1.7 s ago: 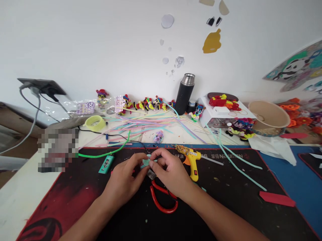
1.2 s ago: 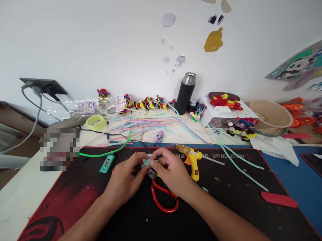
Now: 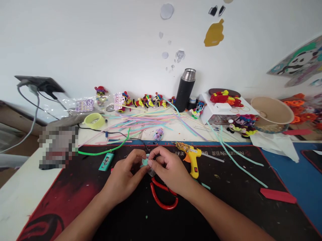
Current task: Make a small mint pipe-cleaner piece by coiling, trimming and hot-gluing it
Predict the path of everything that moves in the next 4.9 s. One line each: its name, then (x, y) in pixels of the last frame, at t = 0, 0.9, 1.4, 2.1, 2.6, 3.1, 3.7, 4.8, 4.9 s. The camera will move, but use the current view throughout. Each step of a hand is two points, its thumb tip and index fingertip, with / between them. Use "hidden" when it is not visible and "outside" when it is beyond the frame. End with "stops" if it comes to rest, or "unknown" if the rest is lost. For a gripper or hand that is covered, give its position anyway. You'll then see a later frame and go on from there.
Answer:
left hand: (147, 164)/(145, 161) (148, 167)/(140, 161) (145, 167)/(141, 161) (153, 168)/(147, 163) (152, 166)/(145, 161) (152, 167)/(144, 162) (153, 166)/(146, 161) (150, 165)/(148, 163) (150, 165)/(148, 164)
right hand: (148, 162)/(149, 161) (150, 159)/(148, 158) (145, 166)/(150, 163) (145, 169)/(147, 168) (149, 163)/(150, 161) (149, 164)/(151, 164) (150, 163)/(151, 164) (151, 164)/(151, 163) (150, 163)/(151, 162)

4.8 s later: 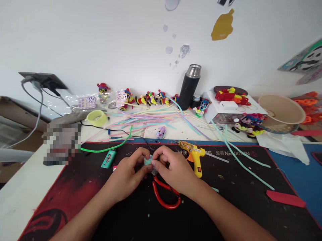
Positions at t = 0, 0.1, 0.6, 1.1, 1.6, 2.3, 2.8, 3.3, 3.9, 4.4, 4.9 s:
left hand: (153, 163)/(150, 162) (152, 164)/(150, 162) (151, 167)/(152, 165) (149, 165)/(149, 163) (150, 163)/(148, 161) (147, 165)/(149, 163) (150, 169)/(151, 165) (155, 166)/(150, 164) (149, 159)/(144, 156) (150, 164)/(146, 163) (150, 163)/(147, 161)
right hand: (153, 162)/(153, 161) (153, 162)/(153, 160) (153, 166)/(153, 165) (151, 172)/(151, 172) (153, 163)/(153, 161) (154, 166)/(152, 164) (154, 167)/(152, 165) (153, 165)/(151, 164) (155, 155)/(153, 155) (151, 157)/(149, 157) (151, 156)/(150, 158)

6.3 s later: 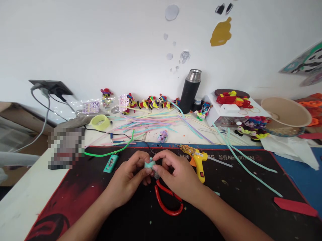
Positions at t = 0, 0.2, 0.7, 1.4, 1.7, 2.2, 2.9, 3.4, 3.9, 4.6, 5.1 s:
left hand: (151, 167)/(149, 164) (152, 167)/(151, 165) (153, 168)/(152, 167) (154, 170)/(154, 170) (156, 169)/(152, 168) (154, 170)/(153, 168) (154, 172)/(153, 170) (158, 170)/(152, 166) (153, 167)/(150, 164) (149, 168)/(151, 167) (150, 169)/(150, 164)
right hand: (155, 166)/(153, 161) (156, 167)/(152, 163) (156, 169)/(153, 166) (157, 170)/(154, 169) (157, 169)/(154, 169) (157, 169)/(154, 168) (157, 171)/(153, 170) (156, 169)/(153, 169) (156, 164)/(155, 164) (155, 161)/(153, 160) (152, 165)/(150, 162)

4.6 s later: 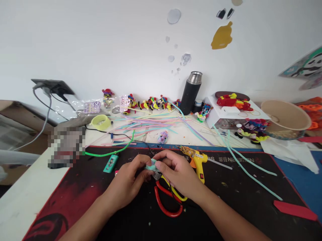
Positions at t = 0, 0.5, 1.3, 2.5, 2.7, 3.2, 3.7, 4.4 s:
left hand: (149, 169)/(151, 167) (150, 170)/(150, 165) (152, 163)/(148, 157) (153, 168)/(148, 157) (152, 170)/(149, 159) (149, 175)/(150, 167) (154, 174)/(157, 151) (156, 176)/(156, 160)
right hand: (155, 162)/(153, 161) (152, 166)/(150, 163) (152, 167)/(153, 164) (155, 166)/(157, 171) (154, 166)/(157, 171) (149, 178)/(155, 171) (151, 172)/(155, 171) (149, 170)/(154, 173)

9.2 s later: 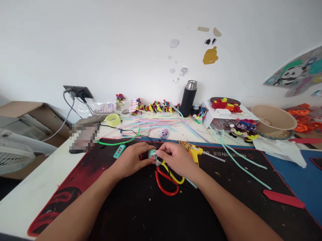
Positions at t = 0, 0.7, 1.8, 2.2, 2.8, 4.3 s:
coiled mint pipe-cleaner piece: (152, 154) (150, 149) (153, 148) (153, 151) (153, 152) (149, 147)
left hand: (156, 161)/(158, 150) (154, 155)/(154, 144) (156, 155)/(158, 141) (149, 149)/(157, 145) (153, 150)/(157, 147) (152, 153)/(156, 143)

